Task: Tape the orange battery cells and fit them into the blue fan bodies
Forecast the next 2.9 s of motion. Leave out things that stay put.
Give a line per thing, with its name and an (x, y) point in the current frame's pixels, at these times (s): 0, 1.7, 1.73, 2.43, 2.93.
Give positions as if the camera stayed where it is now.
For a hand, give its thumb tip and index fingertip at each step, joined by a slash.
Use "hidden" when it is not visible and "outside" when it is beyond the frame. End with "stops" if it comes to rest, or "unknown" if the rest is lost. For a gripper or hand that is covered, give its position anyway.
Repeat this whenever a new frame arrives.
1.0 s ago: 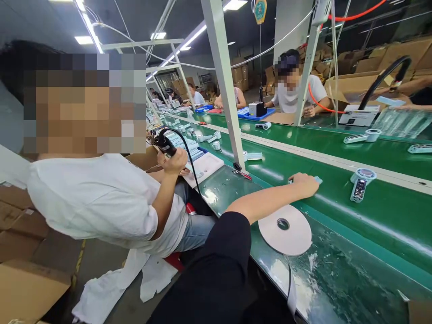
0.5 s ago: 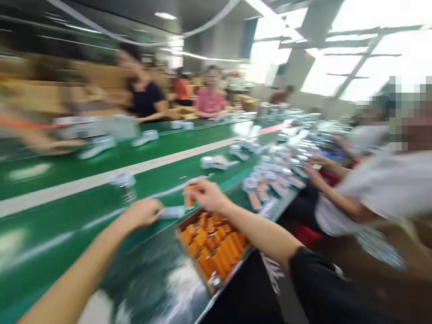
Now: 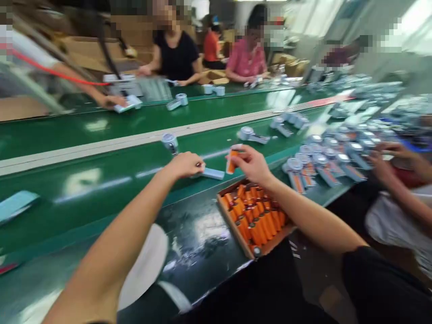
white tape roll: (144, 265) (114, 276) (115, 275) (146, 235) (181, 231)
light blue fan body: (208, 173) (223, 153) (220, 152) (251, 165) (251, 165)
orange battery cell: (232, 161) hidden hidden (261, 172) (261, 172)
left hand: (206, 154)/(200, 161) (119, 323)/(127, 281) outside/(122, 283) (180, 269)/(152, 242) (195, 275)/(184, 245)
right hand: (224, 158)/(224, 151) (214, 159)/(214, 154) (214, 159)/(214, 154) (268, 317)/(257, 289) (263, 243)/(262, 229)

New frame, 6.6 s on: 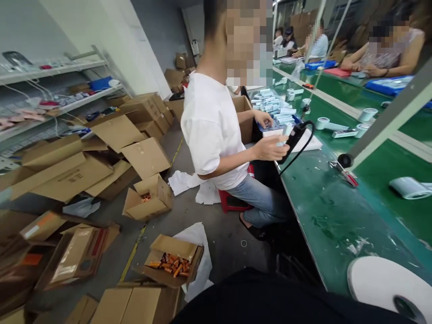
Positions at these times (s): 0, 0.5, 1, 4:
white tape roll: (395, 295) (382, 265) hidden (397, 254)

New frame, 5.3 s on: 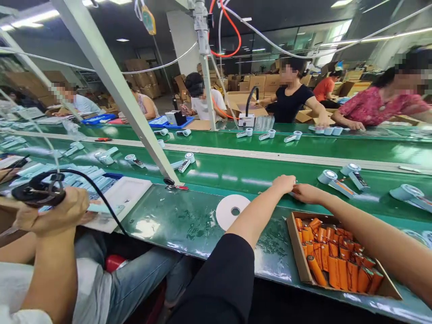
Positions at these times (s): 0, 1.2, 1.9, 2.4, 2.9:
white tape roll: (234, 212) (272, 210) (248, 211) (241, 209) (241, 209)
light blue fan body: (294, 186) (323, 181) stops
light blue fan body: hidden hidden (198, 166) (241, 172) (292, 179)
orange battery cell: hidden (330, 228) hidden hidden (362, 193)
left hand: (294, 185)/(291, 183) (274, 234)/(281, 216) (256, 236)/(253, 217) unknown
right hand: (290, 192)/(288, 193) (318, 235)/(329, 236) unknown

